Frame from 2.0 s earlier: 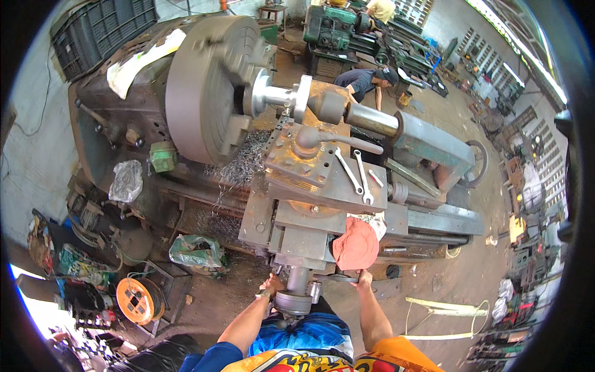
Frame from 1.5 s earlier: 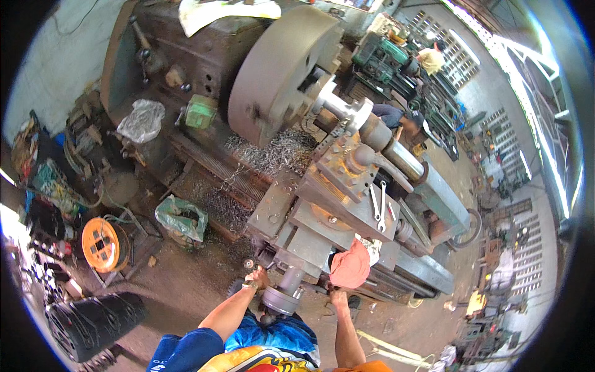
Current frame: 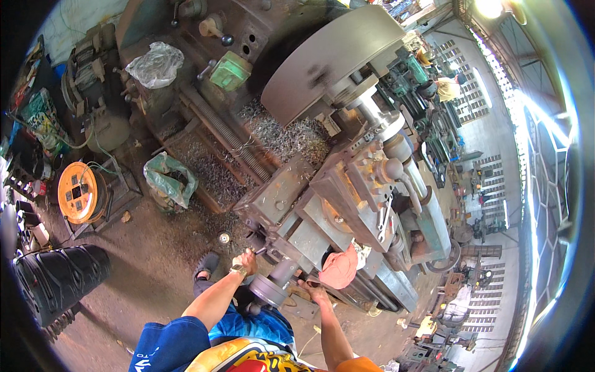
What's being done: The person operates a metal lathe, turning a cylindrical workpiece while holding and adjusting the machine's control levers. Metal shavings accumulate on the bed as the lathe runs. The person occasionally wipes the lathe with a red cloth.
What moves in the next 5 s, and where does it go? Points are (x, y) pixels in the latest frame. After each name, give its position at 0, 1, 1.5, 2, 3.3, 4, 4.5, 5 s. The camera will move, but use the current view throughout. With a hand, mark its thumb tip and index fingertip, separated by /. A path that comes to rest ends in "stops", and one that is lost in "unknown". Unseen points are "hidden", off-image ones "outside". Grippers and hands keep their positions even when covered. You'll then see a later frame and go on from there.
carriage handwheel with steel crank handle: (305, 280) (310, 289) (299, 285) (297, 282) (292, 276) (293, 276) (292, 274) (297, 283)
left hand: (252, 261)/(250, 257) (255, 259)/(253, 258) (244, 263)/(241, 256) (235, 257)/(230, 247) (278, 287)/(251, 257) (281, 286)/(253, 263) (282, 292)/(261, 263) (282, 298)/(265, 272)
right hand: (300, 282)/(309, 287) (307, 286)/(310, 286) (299, 286)/(305, 284) (302, 285)/(309, 277) (297, 275)/(297, 271) (302, 279)/(303, 275) (289, 273)/(295, 263) (290, 280)/(299, 280)

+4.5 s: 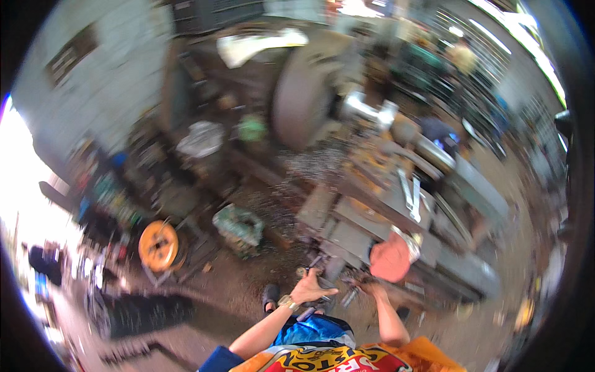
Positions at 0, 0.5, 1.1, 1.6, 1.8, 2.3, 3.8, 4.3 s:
right hand: (353, 283)/(361, 274) (355, 289)/(366, 289) (357, 290)/(368, 286) (358, 289)/(367, 284) (358, 289)/(367, 288) (359, 289)/(367, 287) (361, 292)/(370, 285) (363, 291)/(369, 283)

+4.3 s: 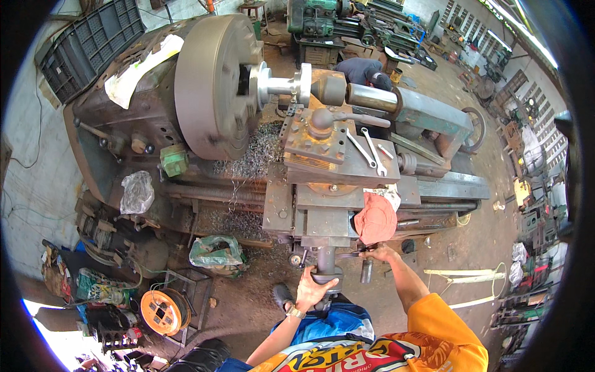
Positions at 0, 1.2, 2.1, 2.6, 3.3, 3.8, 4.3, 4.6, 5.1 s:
carriage handwheel with steel crank handle: (359, 254) (359, 255) (356, 255) (361, 254) (363, 253) (369, 252) (381, 252) stops
right hand: (361, 257)/(362, 245) (360, 256)/(362, 252) (361, 257)/(364, 251) (363, 254)/(364, 253) (351, 259)/(358, 246) (354, 258)/(372, 245) (371, 260)/(378, 252) stops

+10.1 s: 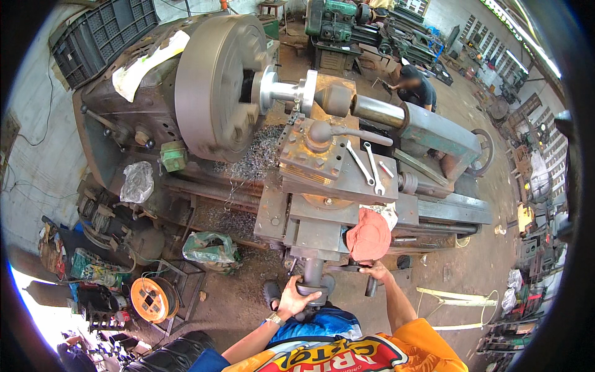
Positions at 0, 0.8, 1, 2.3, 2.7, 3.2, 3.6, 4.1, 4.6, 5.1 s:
right hand: (360, 271)/(361, 260) (349, 274)/(357, 262) (336, 272)/(352, 259) (340, 272)/(352, 258) (342, 273)/(355, 259) (343, 273)/(354, 258) (344, 274)/(354, 257) (345, 274)/(353, 258) stops

